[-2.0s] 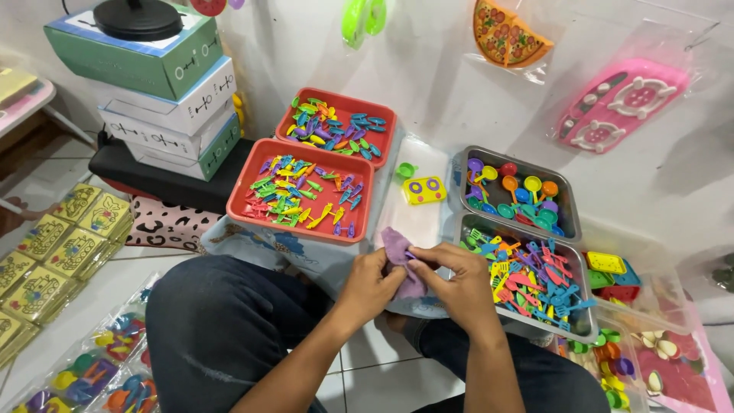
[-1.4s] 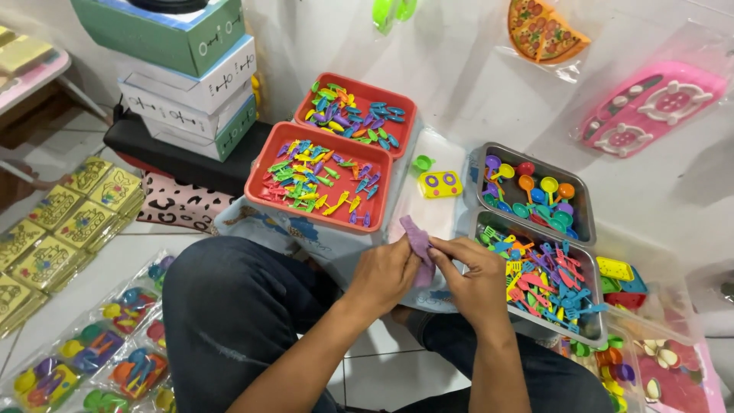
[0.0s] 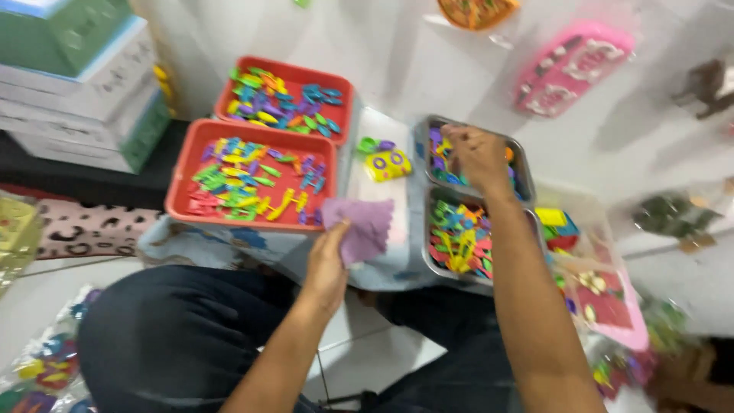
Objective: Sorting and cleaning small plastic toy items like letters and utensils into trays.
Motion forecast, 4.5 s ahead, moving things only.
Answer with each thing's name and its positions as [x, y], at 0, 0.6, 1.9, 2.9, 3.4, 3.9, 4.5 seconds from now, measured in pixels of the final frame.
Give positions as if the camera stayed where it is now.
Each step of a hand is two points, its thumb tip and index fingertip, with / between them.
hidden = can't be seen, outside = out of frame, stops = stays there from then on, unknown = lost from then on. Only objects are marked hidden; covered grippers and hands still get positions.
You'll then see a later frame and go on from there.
purple cleaning cloth: [360, 226] [362, 227] [383, 221] [390, 220] [400, 235] [396, 260] [396, 248]
green toy cutlery set: hidden hidden [477, 200] [420, 236] [413, 242] [423, 253] [417, 254]
left hand: [345, 220]/[354, 224] [347, 219]/[357, 214] [375, 226]/[385, 230] [399, 237]/[388, 255] [384, 231]/[397, 242] [406, 245]/[391, 249] [401, 242]/[391, 249]
right hand: [446, 133]/[443, 140] [463, 253]/[469, 236] [500, 194]/[497, 193] [409, 230]/[410, 221] [416, 216]/[419, 209] [407, 231]/[407, 224] [409, 228]/[405, 220]

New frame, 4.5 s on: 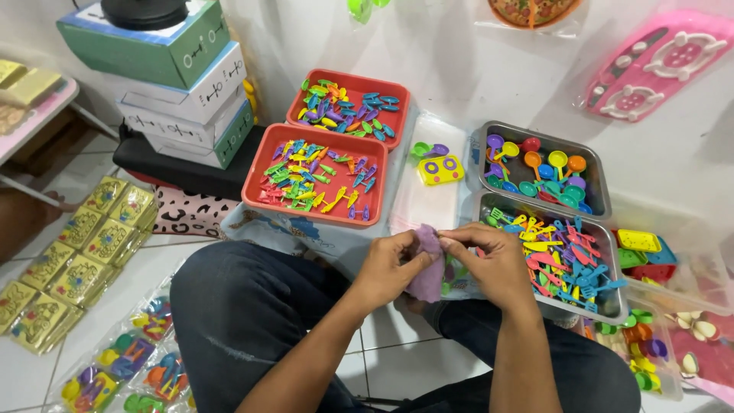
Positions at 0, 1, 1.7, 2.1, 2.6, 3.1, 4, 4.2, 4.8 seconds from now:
purple cleaning cloth: [428, 264] [407, 236] [421, 262] [416, 261] [414, 242] [400, 232] [404, 234] [421, 261] [415, 248]
green toy cutlery set: [451, 273] [451, 234] [441, 238] [440, 241] [432, 219] [437, 224] [423, 252] [443, 275] [447, 244]
left hand: [433, 258]/[422, 264] [395, 219]/[406, 233] [422, 251]/[416, 261] [428, 250]/[414, 259] [408, 227]/[413, 240] [408, 226]/[405, 234] [413, 233]/[403, 256] [431, 260]/[405, 274] [419, 240]/[407, 268]
right hand: [444, 244]/[441, 236] [474, 229]/[477, 218] [452, 233]/[459, 227] [450, 238]/[456, 231] [457, 237]/[457, 232] [429, 247]/[433, 251] [448, 237]/[455, 217] [447, 239]/[444, 230] [464, 234]/[464, 230]

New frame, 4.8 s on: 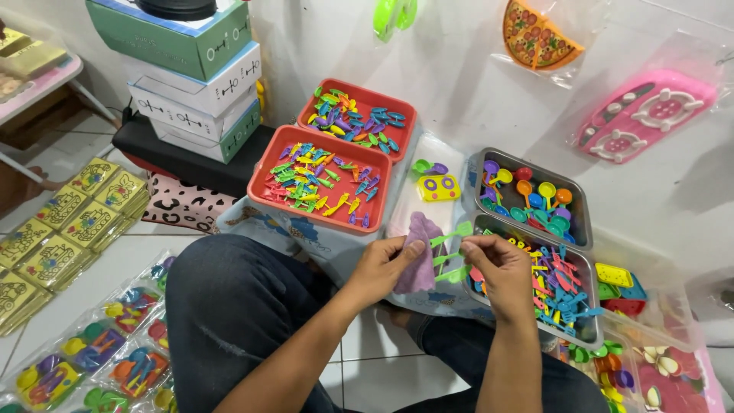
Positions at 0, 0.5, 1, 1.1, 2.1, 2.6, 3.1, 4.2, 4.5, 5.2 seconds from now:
purple cleaning cloth: [419, 255] [423, 275] [393, 249] [399, 249] [402, 244] [391, 234] [404, 240] [433, 260] [453, 285] [434, 275]
green toy cutlery set: [452, 254] [450, 258] [445, 227] [444, 223] [427, 207] stops
left hand: [423, 248]/[409, 273] [436, 264]/[419, 278] [382, 215]/[399, 226] [384, 222]/[400, 229] [397, 226]/[413, 205] [384, 218]/[394, 222] [394, 226]/[407, 233] [418, 259]/[417, 211] [437, 286]/[421, 272] [419, 267]/[419, 264]
right hand: [464, 247]/[463, 243] [442, 248]/[446, 247] [460, 214]/[466, 213] [461, 210]/[467, 210] [417, 261]/[419, 249] [406, 256]/[409, 247] [421, 253]/[424, 232] [439, 260]/[444, 262] [457, 269]/[461, 269] [448, 262]/[449, 251]

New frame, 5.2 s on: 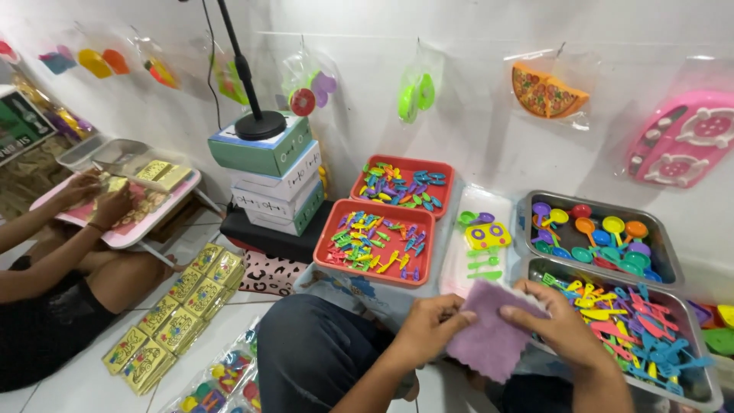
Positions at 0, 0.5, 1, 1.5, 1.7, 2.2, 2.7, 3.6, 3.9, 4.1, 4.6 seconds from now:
purple cleaning cloth: [493, 329] [508, 344] [570, 294] [569, 288] [566, 285] [560, 286] [514, 285] [461, 293] [471, 302] [462, 295] [456, 290]
left hand: [469, 319]/[471, 317] [454, 336]/[458, 322] [424, 190]/[418, 188] [418, 191]/[414, 190] [419, 184]/[415, 185] [415, 200]/[417, 199] [451, 197]/[455, 186] [453, 294]/[462, 291] [459, 294]/[459, 304] [454, 293]/[461, 299] [450, 289]/[457, 293]
right hand: [510, 316]/[510, 305] [524, 332]/[516, 322] [585, 293]/[581, 281] [583, 286]/[579, 278] [578, 284]/[574, 276] [569, 284]/[571, 271] [516, 285]/[518, 277] [471, 302]/[465, 280] [472, 290]/[469, 286] [467, 304]/[462, 284] [457, 294]/[456, 274]

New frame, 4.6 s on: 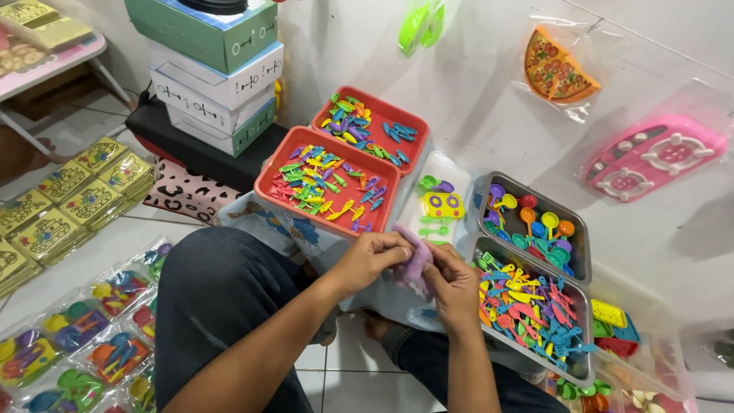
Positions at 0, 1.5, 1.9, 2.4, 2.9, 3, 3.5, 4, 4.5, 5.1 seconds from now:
purple cleaning cloth: [414, 260] [426, 272] [432, 269] [429, 258] [434, 268] [432, 272] [432, 271] [426, 271] [427, 253] [420, 259]
purple toy vegetable pair: hidden hidden hidden [418, 233] [435, 240] [430, 245] [434, 249] [435, 246] [424, 260] [424, 265]
left hand: [409, 259]/[415, 264] [415, 255]/[413, 274] [422, 260]/[423, 266] [410, 238]/[414, 234] [421, 262]/[423, 243] [420, 266]/[422, 246] [414, 265]/[426, 252] [411, 258]/[423, 248] [412, 253]/[422, 240] [416, 263]/[418, 236]
right hand: [414, 265]/[418, 243] [417, 268]/[431, 262] [433, 258]/[431, 257] [445, 255]/[439, 250] [436, 255]/[436, 251] [429, 259]/[432, 251] [427, 265]/[434, 249] [432, 265]/[433, 250] [426, 271]/[428, 256] [420, 273]/[423, 258]

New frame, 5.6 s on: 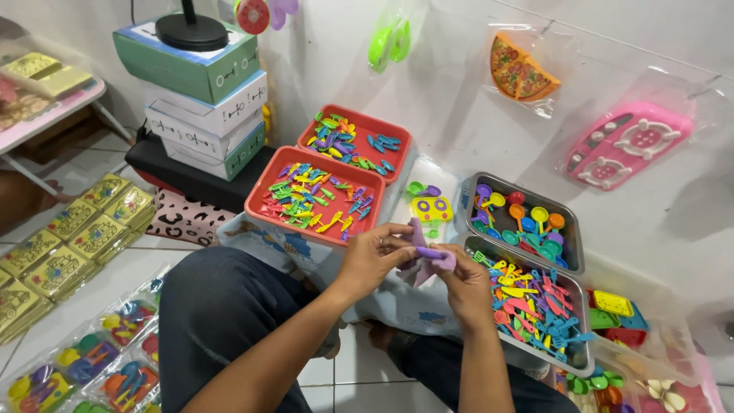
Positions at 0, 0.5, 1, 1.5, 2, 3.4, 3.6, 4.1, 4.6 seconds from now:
purple cleaning cloth: [425, 255] [457, 258] [498, 261] [502, 261] [488, 269] [418, 275] stops
purple toy vegetable pair: [428, 252] [421, 249] [420, 241] [420, 233] stops
left hand: [415, 256]/[413, 230] [422, 247]/[414, 223] [422, 212]/[429, 201] [296, 195]/[315, 186] [311, 185]/[315, 181] [399, 269]/[399, 265] [400, 269]/[401, 260] [399, 272]/[398, 259] [395, 266]/[393, 252]
right hand: [427, 265]/[427, 248] [486, 256]/[478, 246] [511, 257]/[519, 251] [514, 259]/[519, 252] [503, 263]/[504, 256] [406, 271]/[411, 254] [404, 270]/[408, 252] [404, 275]/[412, 261] [415, 266]/[420, 259]

